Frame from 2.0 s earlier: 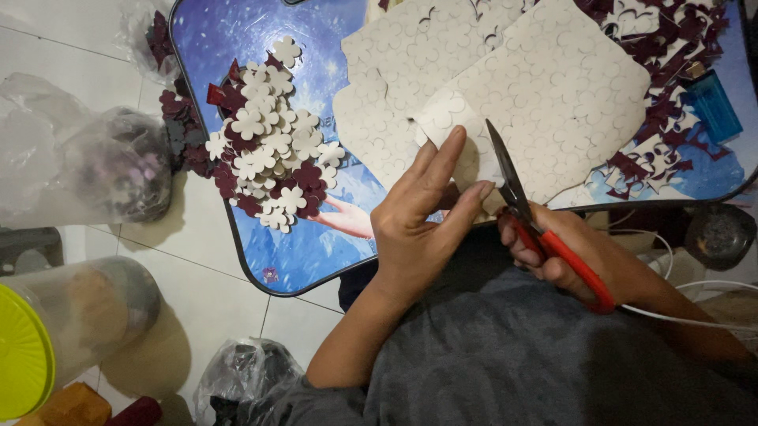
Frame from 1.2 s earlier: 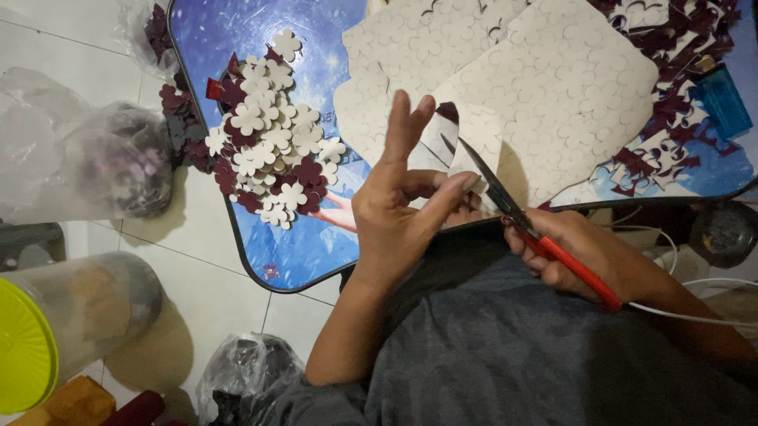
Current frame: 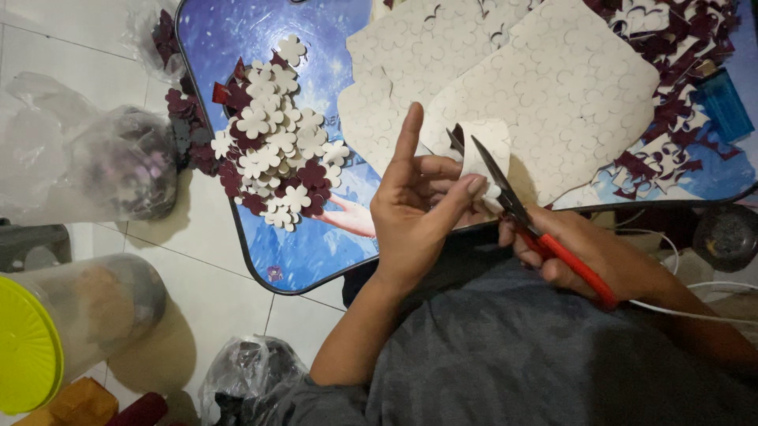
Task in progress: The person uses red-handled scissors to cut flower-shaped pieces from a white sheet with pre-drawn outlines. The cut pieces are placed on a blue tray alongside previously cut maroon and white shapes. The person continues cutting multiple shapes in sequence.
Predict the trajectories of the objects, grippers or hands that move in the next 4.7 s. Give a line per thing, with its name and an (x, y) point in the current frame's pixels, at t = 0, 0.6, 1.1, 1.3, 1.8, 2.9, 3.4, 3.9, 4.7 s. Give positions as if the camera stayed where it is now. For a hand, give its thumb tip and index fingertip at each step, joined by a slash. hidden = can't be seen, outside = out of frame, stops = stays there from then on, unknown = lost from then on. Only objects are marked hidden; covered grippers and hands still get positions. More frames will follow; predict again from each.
white flower cutout piece: (483, 154) (457, 167) (466, 194) (468, 194) (461, 197) (413, 108) (399, 107) (457, 134) (481, 154)
left hand: (470, 182)/(413, 111) (442, 195)/(407, 119) (441, 217)/(410, 126) (439, 216)/(409, 126) (437, 213)/(404, 125) (429, 148)/(402, 108) (414, 149)/(394, 113) (465, 173)/(453, 139) (497, 196)/(481, 159)
right hand: (548, 265)/(504, 242) (555, 270)/(520, 244) (557, 270)/(525, 247) (558, 271)/(531, 253) (541, 260)/(551, 257) (534, 267)/(520, 240) (533, 292)/(533, 257) (524, 246)/(514, 236) (549, 261)/(506, 218)

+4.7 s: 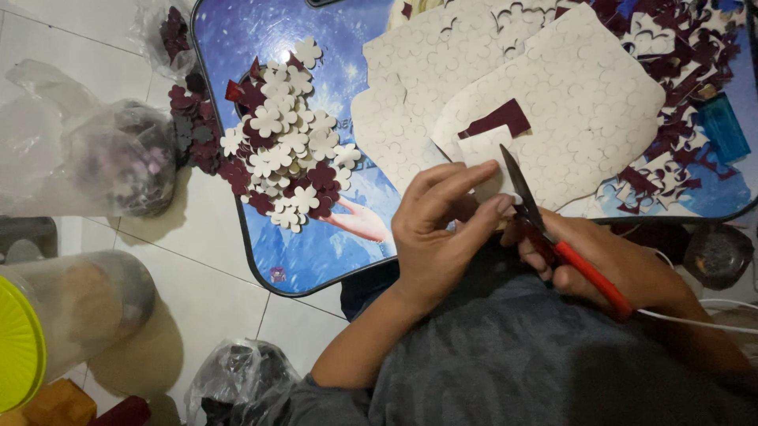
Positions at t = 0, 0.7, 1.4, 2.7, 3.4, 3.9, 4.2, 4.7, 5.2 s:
white flower cutout piece: (490, 163) (497, 177) (498, 175) (493, 181) (484, 173) (478, 178) (490, 155) (509, 176) (507, 180)
left hand: (503, 205)/(490, 168) (506, 203)/(495, 168) (500, 203)/(489, 169) (489, 208)/(482, 163) (473, 199)/(442, 131) (457, 189)/(416, 121) (484, 187)/(433, 120) (510, 203)/(469, 121) (509, 199)/(464, 118)
right hand: (554, 271)/(508, 229) (560, 264)/(513, 243) (550, 262)/(516, 248) (557, 273)/(528, 256) (557, 272)/(533, 263) (553, 274)/(544, 271) (543, 263)/(534, 258) (553, 272)/(516, 238) (565, 268)/(520, 245)

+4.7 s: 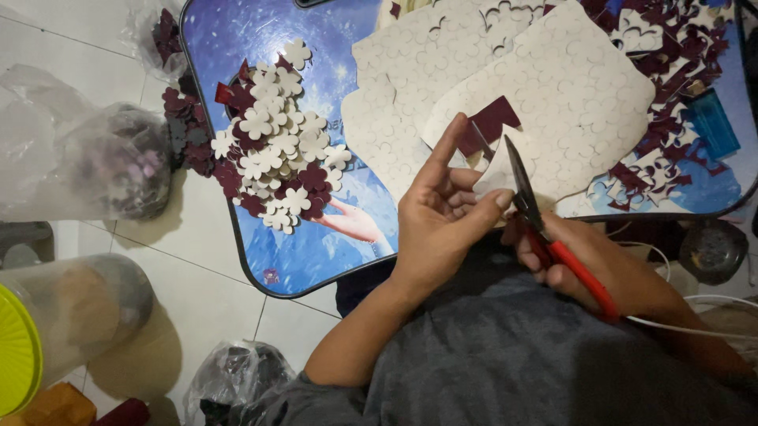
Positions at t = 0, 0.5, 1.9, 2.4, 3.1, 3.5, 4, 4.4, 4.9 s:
white flower cutout piece: (500, 175) (498, 179) (487, 187) (497, 193) (508, 179) (508, 180) (505, 186) (510, 199) (498, 208)
left hand: (501, 201)/(459, 121) (500, 198)/(455, 117) (465, 183)/(410, 109) (484, 194)/(460, 143) (504, 205)/(491, 182) (509, 207)/(496, 184) (500, 197)/(488, 178) (506, 209)/(495, 185) (491, 210)/(480, 185)
right hand: (545, 270)/(510, 236) (557, 266)/(514, 243) (556, 277)/(535, 271) (549, 277)/(510, 252) (556, 265)/(517, 255) (551, 265)/(523, 257) (548, 271)/(521, 253) (565, 273)/(511, 246) (557, 273)/(515, 260)

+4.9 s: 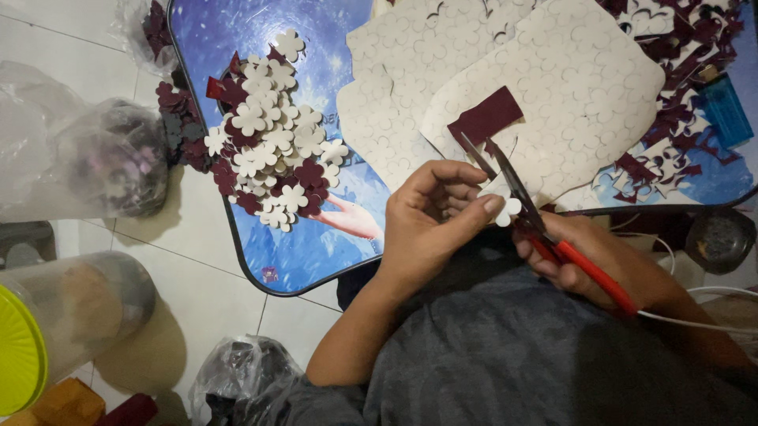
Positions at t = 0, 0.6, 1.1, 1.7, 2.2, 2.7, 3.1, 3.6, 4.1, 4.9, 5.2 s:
white flower cutout piece: (501, 201) (484, 201) (481, 170) (494, 184) (485, 179) (477, 180) (471, 180) (481, 184) (511, 186) (521, 187) (524, 188)
left hand: (493, 204)/(482, 177) (472, 194)/(455, 168) (482, 187)/(450, 156) (500, 196)/(471, 159) (486, 192)/(458, 150) (476, 187)/(445, 146) (463, 185)/(435, 147) (479, 186)/(450, 141) (508, 204)/(494, 178) (513, 196)/(511, 193) (510, 190)/(497, 170)
right hand: (561, 267)/(518, 253) (564, 269)/(539, 267) (553, 261)/(535, 250) (555, 268)/(517, 240) (559, 272)/(532, 253) (546, 270)/(545, 263) (552, 276)/(549, 266) (545, 272)/(527, 251) (573, 264)/(514, 233) (557, 258)/(525, 246) (560, 259)/(522, 239)

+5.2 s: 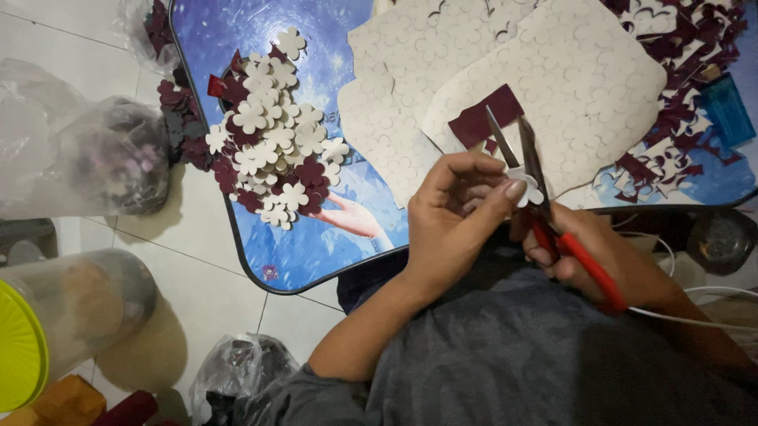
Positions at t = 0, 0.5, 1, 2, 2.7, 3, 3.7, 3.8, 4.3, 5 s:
white flower cutout piece: (525, 187) (528, 198) (514, 196) (511, 199) (486, 180) (487, 167) (473, 153) (472, 154) (481, 186) (483, 208)
left hand: (511, 189)/(498, 169) (518, 200)/(510, 181) (501, 197)/(489, 162) (496, 196)/(480, 154) (462, 177)/(454, 147) (446, 156)/(457, 135) (462, 166)/(455, 154) (456, 167)/(458, 152) (488, 194)/(435, 111) (488, 216)/(427, 116)
right hand: (561, 258)/(523, 239) (575, 267)/(515, 212) (562, 264)/(530, 241) (567, 273)/(528, 250) (539, 238)/(548, 249) (548, 237)/(545, 246) (536, 245)/(538, 242) (538, 244)/(542, 241) (540, 280)/(526, 243) (538, 292)/(540, 254)

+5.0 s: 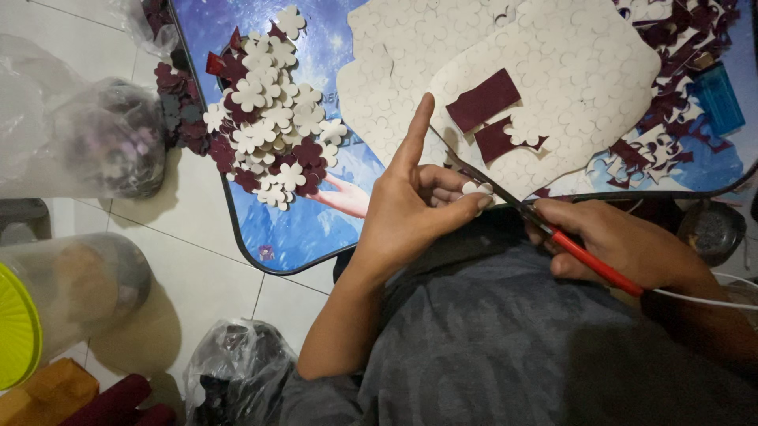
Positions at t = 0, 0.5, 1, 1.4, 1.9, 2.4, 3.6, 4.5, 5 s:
red-handled scissors: (545, 227) (546, 228) (547, 229) (559, 215) (560, 212) (581, 195) (556, 197) (541, 201) (542, 205)
white flower cutout piece: (477, 193) (477, 194) (473, 195) (469, 190) (386, 141) (368, 142) stops
small maroon and white sheet piece: (496, 140) (496, 140) (496, 140) (496, 140) (496, 140) (503, 128) (512, 134) (509, 128) (504, 129)
left hand: (482, 201)/(425, 101) (483, 203)/(430, 100) (479, 207)/(429, 99) (472, 201)/(421, 95) (394, 148)/(342, 91) (484, 162)/(503, 121) (498, 156)/(494, 136) (506, 149)/(495, 137) (501, 154)/(485, 132)
right hand: (530, 277)/(533, 243) (533, 276)/(533, 244) (534, 277)/(543, 248) (546, 257)/(554, 236) (547, 249)/(555, 231) (561, 227)/(568, 215) (541, 227)/(529, 206) (534, 227)/(512, 215) (540, 229)/(519, 224)

